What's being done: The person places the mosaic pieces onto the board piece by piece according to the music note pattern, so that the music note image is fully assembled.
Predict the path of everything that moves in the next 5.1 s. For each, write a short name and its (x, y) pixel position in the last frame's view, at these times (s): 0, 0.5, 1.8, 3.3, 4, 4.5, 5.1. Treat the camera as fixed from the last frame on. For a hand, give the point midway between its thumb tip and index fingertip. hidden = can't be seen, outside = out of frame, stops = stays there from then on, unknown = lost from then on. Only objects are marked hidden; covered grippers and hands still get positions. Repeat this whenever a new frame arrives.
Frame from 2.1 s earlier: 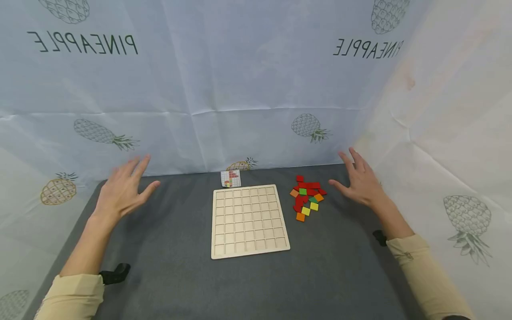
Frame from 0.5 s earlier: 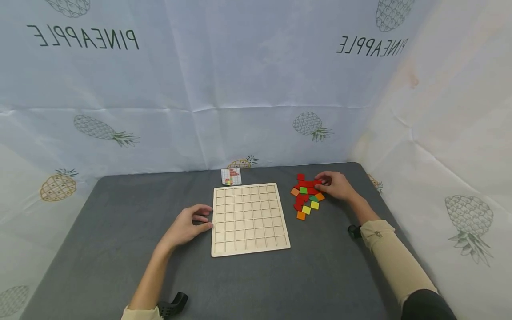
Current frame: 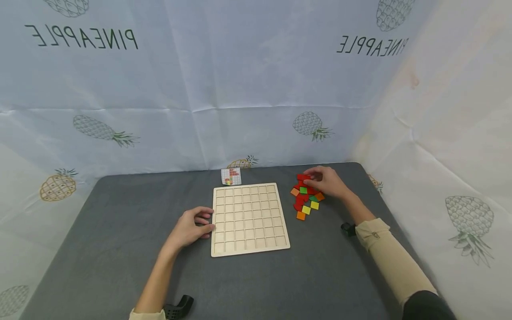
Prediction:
red square tile: (306, 177) (271, 182) (246, 191) stops
right hand: (305, 180) (269, 185) (247, 190) (297, 187) stops

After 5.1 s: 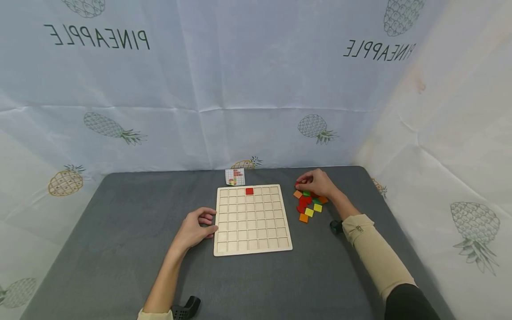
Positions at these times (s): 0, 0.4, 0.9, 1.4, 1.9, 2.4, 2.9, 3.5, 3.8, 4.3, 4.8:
red triangle tile: (298, 184) (280, 184) (260, 189) stops
red square tile: (306, 178) (306, 178) (306, 178) (306, 178) (306, 178) (306, 178) (306, 178) (306, 177) (300, 175) (276, 181) (253, 196)
right hand: (298, 187) (279, 187) (257, 192) (256, 191) (273, 184) (301, 179) (307, 179) (306, 178) (299, 178) (274, 183) (252, 198)

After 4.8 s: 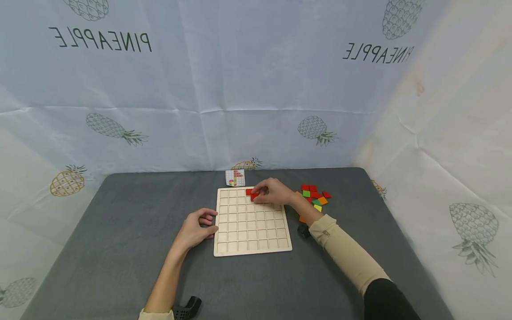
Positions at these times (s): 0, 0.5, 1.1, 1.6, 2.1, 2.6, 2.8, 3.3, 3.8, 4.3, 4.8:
red square tile: (313, 188) (313, 188) (313, 188) (313, 188) (313, 188) (313, 188) (312, 188) (311, 185) (304, 185) (272, 192) (259, 199)
right hand: (253, 198) (247, 201) (249, 200) (271, 188) (304, 185) (316, 189) (314, 190) (314, 188) (305, 187) (273, 194) (259, 201)

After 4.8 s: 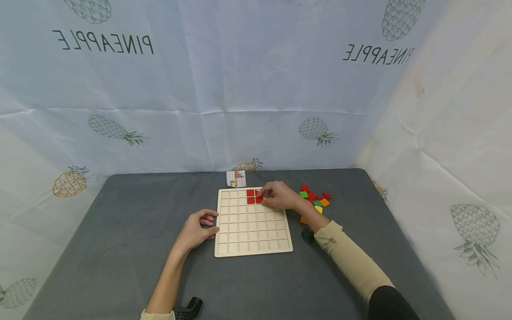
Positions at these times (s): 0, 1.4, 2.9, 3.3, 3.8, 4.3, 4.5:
red triangle tile: (319, 197) (319, 196) (319, 194) (305, 193) (276, 198) (268, 199) (267, 199)
right hand: (259, 202) (317, 195) (319, 197) (305, 196) (274, 202) (265, 202) (266, 200)

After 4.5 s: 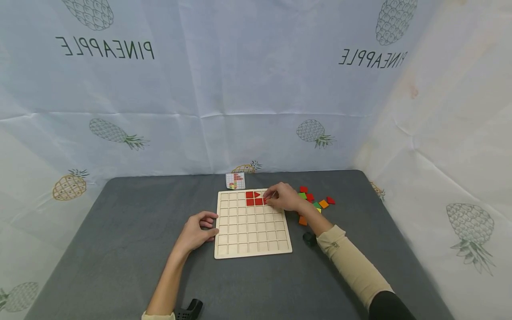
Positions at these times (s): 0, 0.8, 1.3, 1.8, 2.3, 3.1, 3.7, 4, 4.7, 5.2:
red square tile: (303, 189) (303, 189) (304, 188) (302, 186) (271, 195) (250, 210) stops
right hand: (265, 202) (302, 190) (305, 189) (303, 189) (272, 198) (249, 213) (247, 215) (249, 214) (282, 199) (309, 197)

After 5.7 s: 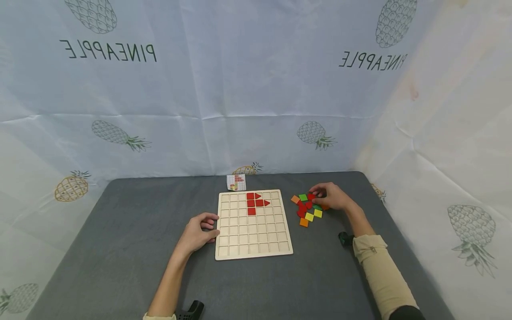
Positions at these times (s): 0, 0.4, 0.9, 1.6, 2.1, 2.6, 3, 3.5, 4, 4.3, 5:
red square tile: (311, 196) (307, 194) (282, 201) (262, 210) stops
right hand: (312, 198) (307, 197) (281, 204) (260, 214) (259, 214) (268, 209) (284, 202) (304, 202) (305, 210) stops

